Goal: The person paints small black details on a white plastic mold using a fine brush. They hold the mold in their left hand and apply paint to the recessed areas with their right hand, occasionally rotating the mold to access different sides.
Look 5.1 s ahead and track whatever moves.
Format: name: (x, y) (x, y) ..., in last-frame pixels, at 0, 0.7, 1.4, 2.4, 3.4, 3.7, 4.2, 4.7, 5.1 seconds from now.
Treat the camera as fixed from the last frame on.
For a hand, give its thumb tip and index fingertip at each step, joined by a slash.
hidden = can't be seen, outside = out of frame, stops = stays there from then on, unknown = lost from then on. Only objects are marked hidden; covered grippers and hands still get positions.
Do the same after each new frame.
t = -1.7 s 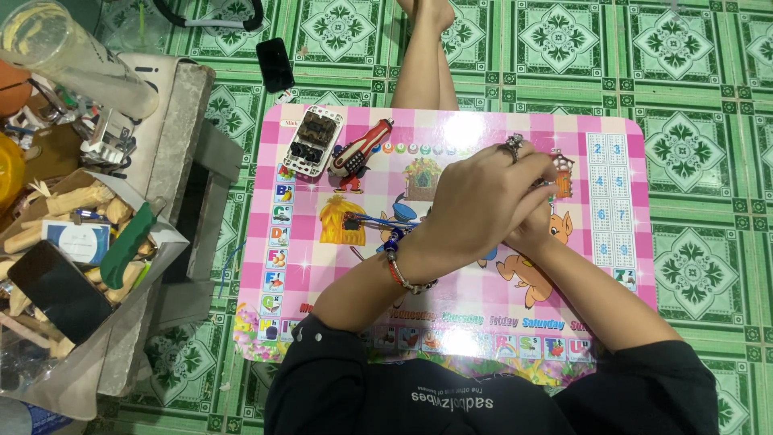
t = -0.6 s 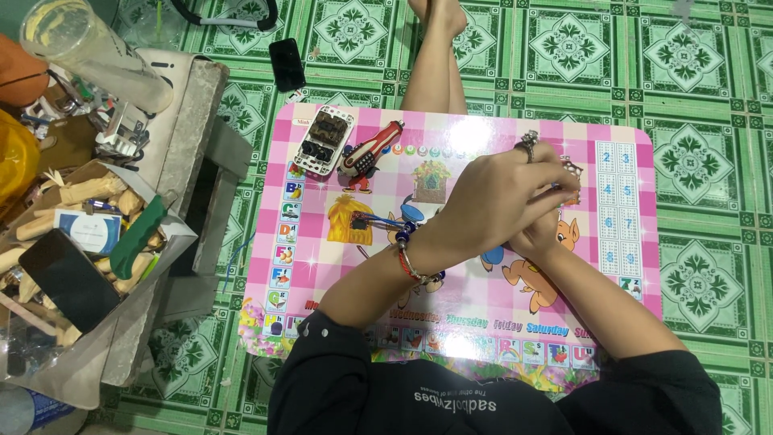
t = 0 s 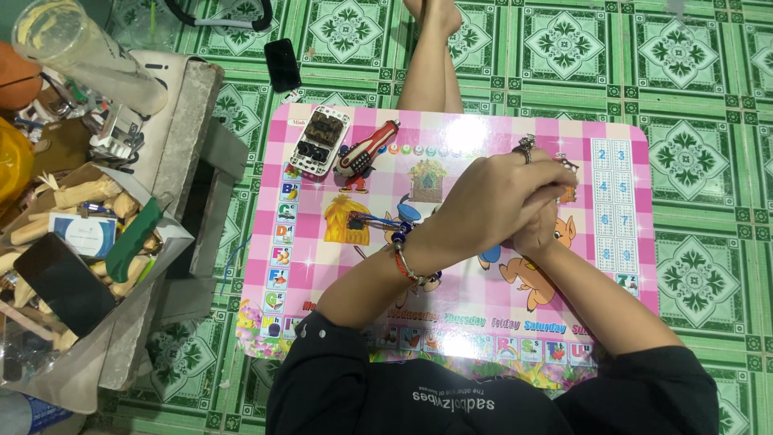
thin metal screwdriver-like tool: hidden (571, 163) hidden hidden (562, 199) (574, 183) (585, 160) stops
left hand: (554, 191)/(564, 182) (552, 193)/(578, 180) (550, 190)/(575, 165) (537, 196)/(549, 171) (492, 201)/(486, 200) (483, 217)/(484, 211) (482, 215)/(479, 209) (488, 210)/(486, 207) (485, 211)/(479, 209)
right hand: (517, 270)/(516, 269) (497, 216)/(496, 214) (501, 222)/(498, 223) (501, 222)/(493, 216) (509, 224)/(504, 201) (540, 204)/(532, 184) (561, 165)/(555, 144) (565, 163)/(559, 141) (567, 163)/(561, 140)

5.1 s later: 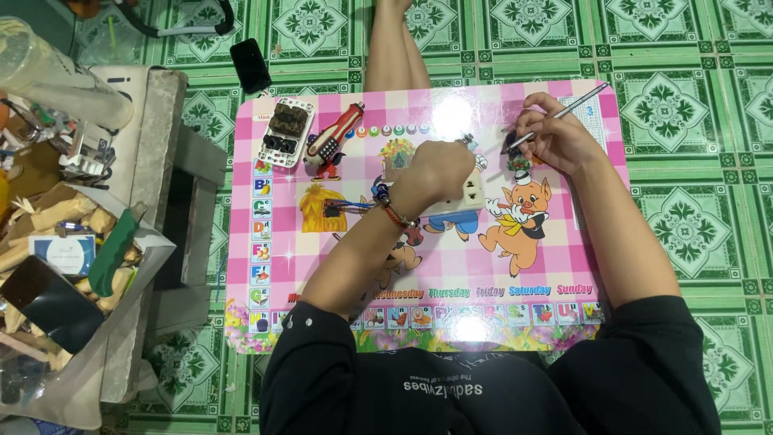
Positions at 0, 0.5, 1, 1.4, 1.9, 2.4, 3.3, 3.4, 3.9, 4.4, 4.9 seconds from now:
white three-outlet socket cover: (464, 196) (455, 197) (446, 198) (446, 198) (452, 200) (446, 207) (448, 214) (445, 207) (414, 173) (456, 213) (442, 205)
left hand: (459, 184)/(453, 182) (465, 194)/(459, 186) (451, 170)/(434, 160) (396, 165)/(388, 159) (449, 226)/(443, 176) (442, 229)/(435, 187) (438, 230)/(438, 188) (438, 227)/(433, 186) (409, 190)/(407, 168) (453, 234)/(447, 196) (440, 225)/(433, 185)

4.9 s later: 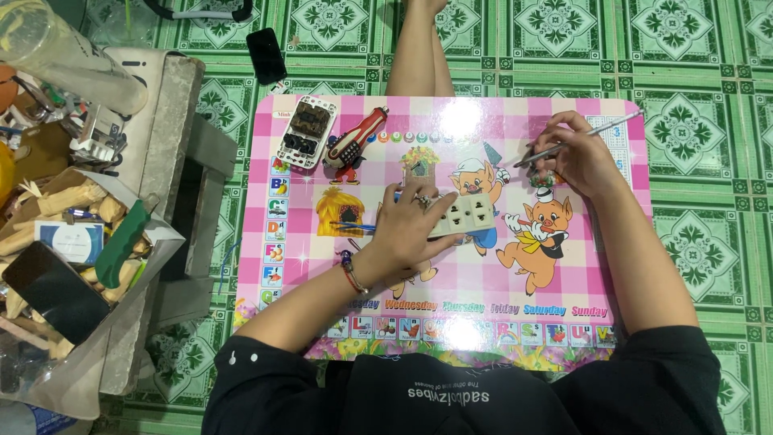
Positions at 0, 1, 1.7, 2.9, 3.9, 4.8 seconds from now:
thin metal screwdriver-like tool: (579, 139) (475, 159) (476, 169) (499, 166) (525, 169) (525, 175)
left hand: (458, 235)/(453, 194) (391, 159)/(411, 151) (389, 158)/(412, 152) (391, 160)/(414, 154) (395, 158)/(417, 153) (398, 158)/(418, 156)
right hand: (561, 135)/(549, 122) (506, 163)/(504, 160) (511, 165)/(507, 163) (542, 144)/(522, 157) (589, 127)/(544, 158) (587, 131)/(540, 165)

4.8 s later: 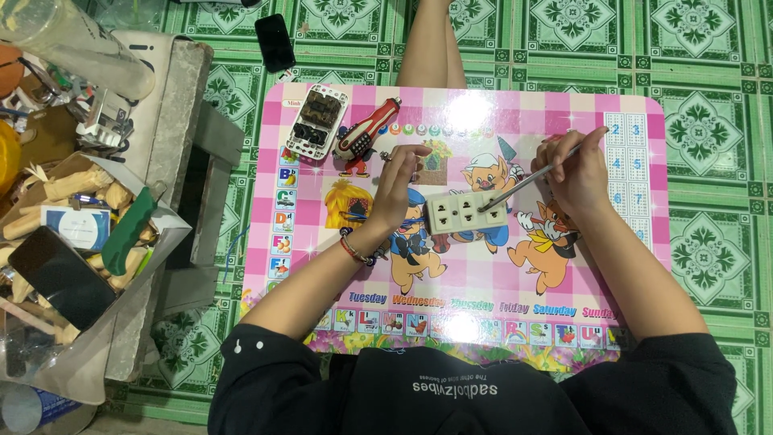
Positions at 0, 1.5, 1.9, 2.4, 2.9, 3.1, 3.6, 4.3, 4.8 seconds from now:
thin metal screwdriver-like tool: (540, 173) (541, 202) (533, 203) (526, 205) (526, 200) (526, 206) (526, 190) (525, 189) (526, 184)
left hand: (410, 152)/(431, 150) (466, 233)/(474, 210) stops
right hand: (608, 128)/(556, 163) (534, 196)/(537, 196) (528, 199)/(532, 200) (518, 201)/(523, 199) (506, 197)/(517, 185) (510, 206)/(507, 182) (508, 195)/(505, 168) (507, 190)/(524, 169) (508, 186)/(526, 157)

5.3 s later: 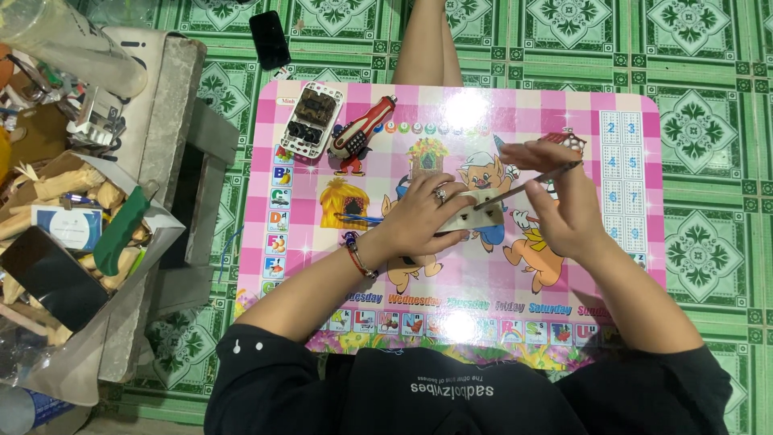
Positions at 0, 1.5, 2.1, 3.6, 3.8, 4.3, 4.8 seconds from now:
thin metal screwdriver-like tool: (527, 185) (517, 198) (518, 204) (519, 206) (516, 205) (518, 217) (523, 212)
right hand: (526, 179)/(526, 148) (504, 192)/(522, 192) (508, 205)/(518, 200) (513, 202)/(524, 197) (517, 206)/(526, 197) (518, 216)/(521, 213) (528, 207)/(539, 193)

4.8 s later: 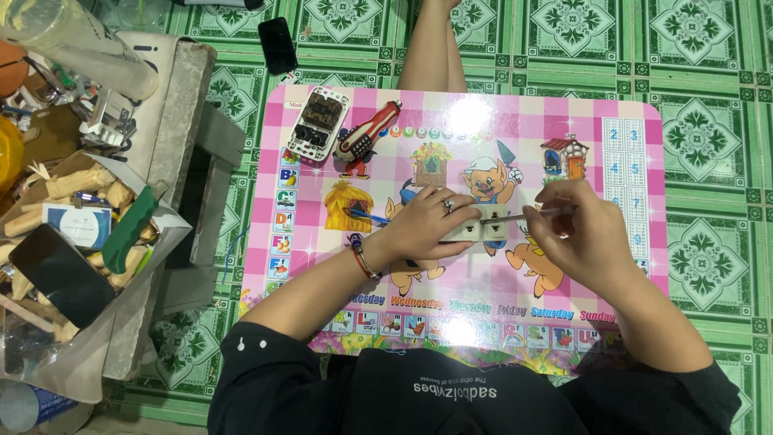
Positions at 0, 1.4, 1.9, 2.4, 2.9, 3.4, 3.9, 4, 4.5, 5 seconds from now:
white three-outlet socket cover: (477, 224) (469, 221) (469, 221) (467, 218) (466, 209) (464, 201) (470, 214) (470, 213) (469, 213) (479, 233)
thin metal screwdriver-like tool: (527, 216) (549, 204) (597, 174) (593, 153) (594, 149) (591, 150) (590, 150) (591, 150) (567, 135) (507, 162)
left hand: (472, 243)/(480, 214) (453, 204)/(459, 190) (431, 188)/(443, 168) (475, 239)/(463, 197) (478, 238)/(460, 189) (473, 227)/(459, 169) (478, 237)/(472, 191) (478, 236)/(474, 191) (479, 235)/(475, 188) (486, 259)/(490, 208)
right hand: (531, 211)/(542, 199) (553, 204)/(570, 198) (609, 145)/(623, 134) (606, 132)/(615, 119) (606, 129)/(614, 119) (604, 127)/(613, 119) (604, 128)/(611, 120) (603, 129)/(611, 120) (593, 113)/(590, 120) (538, 148)/(532, 150)

